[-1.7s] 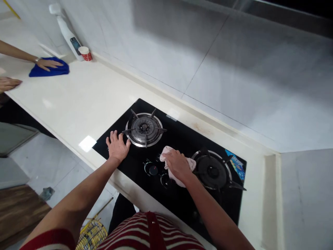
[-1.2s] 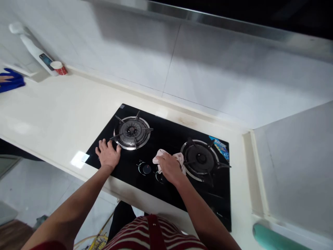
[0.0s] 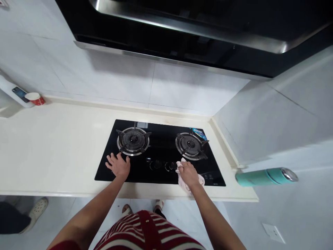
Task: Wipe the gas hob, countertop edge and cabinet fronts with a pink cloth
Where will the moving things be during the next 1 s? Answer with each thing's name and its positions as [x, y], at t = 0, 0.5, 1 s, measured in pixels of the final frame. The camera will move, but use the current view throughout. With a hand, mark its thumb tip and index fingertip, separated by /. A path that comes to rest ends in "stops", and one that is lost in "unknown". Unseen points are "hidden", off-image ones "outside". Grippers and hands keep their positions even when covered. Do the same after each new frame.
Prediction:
pink cloth: [188, 178] [163, 191] [116, 182]
left hand: [126, 158]/[120, 155] [121, 176]/[122, 170] [105, 195]/[106, 184]
right hand: [182, 167]/[182, 164] [158, 177]/[160, 173] [110, 165]/[110, 166]

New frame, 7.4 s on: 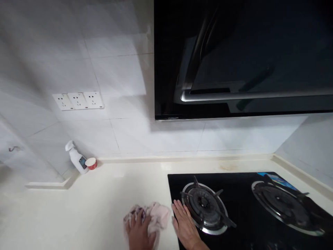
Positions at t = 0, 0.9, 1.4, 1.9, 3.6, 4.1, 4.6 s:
pink cloth: [150, 219] [159, 207] [163, 196] [166, 187] hidden [146, 187] [142, 243]
left hand: [150, 230]/[151, 217] [141, 230]/[142, 215] [141, 230]/[143, 219] [141, 230]/[143, 220] unknown
right hand: [175, 219]/[171, 205] [150, 220]/[148, 207] unknown

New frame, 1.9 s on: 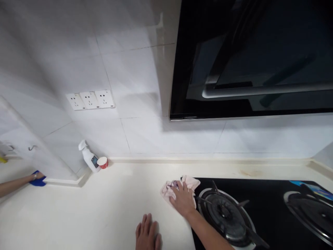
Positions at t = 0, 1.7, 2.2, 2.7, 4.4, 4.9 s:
pink cloth: [180, 190] hidden [157, 189] [155, 249] outside [188, 238]

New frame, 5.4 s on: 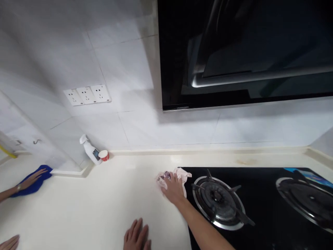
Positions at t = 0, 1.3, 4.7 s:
pink cloth: [174, 182] [160, 224] [155, 192]
left hand: [146, 240]/[147, 227] [144, 243]/[144, 230] [165, 201]/[161, 192]
right hand: [163, 188]/[164, 179] outside/[150, 232] [189, 237]/[186, 217]

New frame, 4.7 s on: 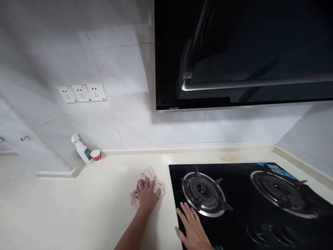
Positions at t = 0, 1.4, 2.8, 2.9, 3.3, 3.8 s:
pink cloth: [147, 188] [165, 226] [146, 217] [145, 217] [143, 177] [160, 206]
left hand: [157, 196]/[153, 188] [179, 246]/[176, 226] unknown

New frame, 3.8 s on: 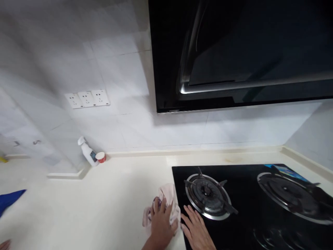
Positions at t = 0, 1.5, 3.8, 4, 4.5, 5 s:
pink cloth: [163, 208] [119, 238] outside outside [127, 240] [165, 204]
left hand: [176, 221]/[172, 205] [126, 244]/[128, 225] outside outside [133, 240]/[133, 223] [175, 205]/[171, 195]

